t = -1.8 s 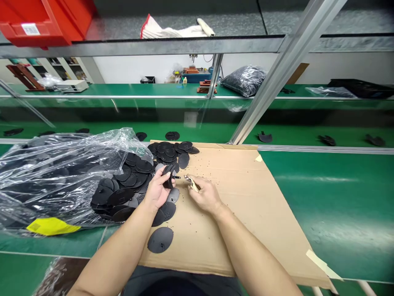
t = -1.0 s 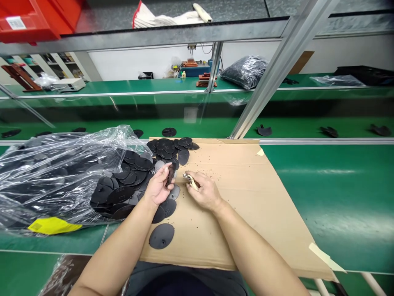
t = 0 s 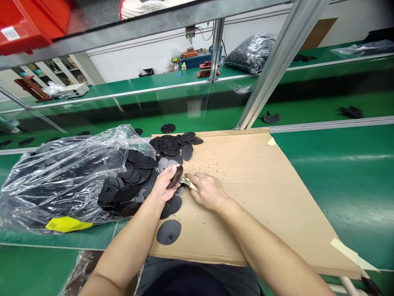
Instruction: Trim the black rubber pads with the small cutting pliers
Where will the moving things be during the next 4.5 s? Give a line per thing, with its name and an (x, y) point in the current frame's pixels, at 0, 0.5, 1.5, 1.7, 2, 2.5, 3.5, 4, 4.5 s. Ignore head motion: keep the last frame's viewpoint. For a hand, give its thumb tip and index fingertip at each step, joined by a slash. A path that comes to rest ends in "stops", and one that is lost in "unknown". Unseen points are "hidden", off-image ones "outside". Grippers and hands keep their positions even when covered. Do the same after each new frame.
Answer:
small cutting pliers: (188, 183) (192, 180) (209, 170) (209, 169) (207, 172) (207, 173) (204, 173) (200, 181) (199, 183)
black rubber pad with stem: (175, 177) (177, 168) (179, 168) (184, 171) (184, 172) (184, 173) (185, 176) (187, 174) (189, 177)
black rubber disc: (173, 203) (173, 203) (194, 171) (193, 170) (192, 172) (191, 174) (193, 178) hidden hidden
left hand: (178, 166)/(179, 167) (173, 163)/(172, 164) (180, 169)/(177, 164) (184, 172)/(184, 167) (186, 174)/(186, 167) (189, 176)/(186, 169) (190, 179)/(189, 173) (184, 172)/(185, 165) (185, 174)/(189, 169)
right hand: (193, 187)/(185, 179) (190, 184)/(186, 178) (197, 170)/(199, 170) (197, 170)/(199, 170) (195, 171)/(198, 172) (194, 171)/(198, 173) (190, 177)/(195, 177) (191, 180)/(188, 175) (192, 181)/(188, 180)

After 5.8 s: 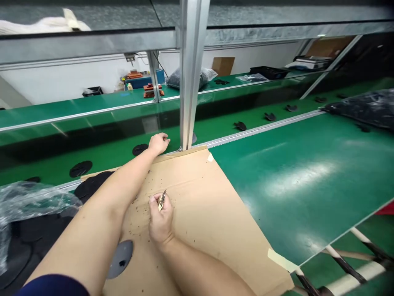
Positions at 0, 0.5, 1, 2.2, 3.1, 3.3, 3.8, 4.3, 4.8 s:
small cutting pliers: (162, 200) (163, 198) (150, 201) (123, 232) (125, 231) (125, 230) (128, 226) (128, 226) (123, 240)
black rubber pad with stem: (193, 139) hidden hidden (54, 270) (58, 267) (60, 267) (61, 261) (69, 254) (74, 261)
right hand: (152, 197)/(152, 202) (154, 195)/(155, 200) (137, 205)/(145, 189) (121, 236)/(116, 223) (124, 234)/(118, 223) (125, 233)/(119, 223) (130, 230)/(121, 224) (127, 232)/(120, 225) (122, 246)/(114, 235)

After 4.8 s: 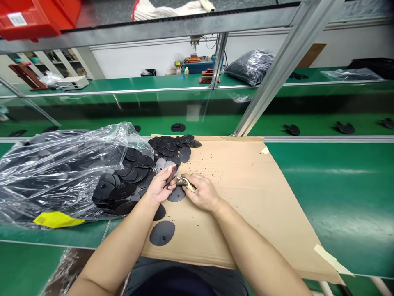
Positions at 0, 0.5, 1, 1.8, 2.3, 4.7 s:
small cutting pliers: (186, 183) (185, 184) (185, 185) (174, 198) (206, 169) hidden
black rubber pad with stem: (172, 175) (173, 177) (175, 178) (159, 170) (173, 166) (182, 171)
black rubber disc: (177, 194) (177, 194) (177, 194) (186, 183) (193, 175) (190, 168)
left hand: (174, 167)/(175, 167) (176, 169)/(176, 167) (176, 169)/(176, 169) (164, 168)/(166, 160) (174, 168)/(168, 165) (180, 175)/(184, 166)
right hand: (185, 186)/(180, 178) (185, 188)/(180, 179) (190, 188)/(182, 183) (180, 199)/(172, 197) (197, 176)/(197, 167) unknown

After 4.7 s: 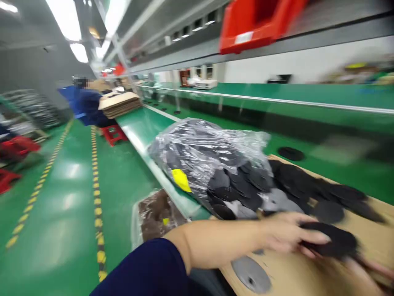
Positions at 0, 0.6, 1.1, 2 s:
small cutting pliers: hidden (366, 293) outside outside
black rubber pad with stem: (326, 239) (340, 256) (324, 221) outside
left hand: (327, 244)/(324, 231) (340, 248)/(337, 251) (329, 220)/(316, 201) (318, 221)/(323, 210)

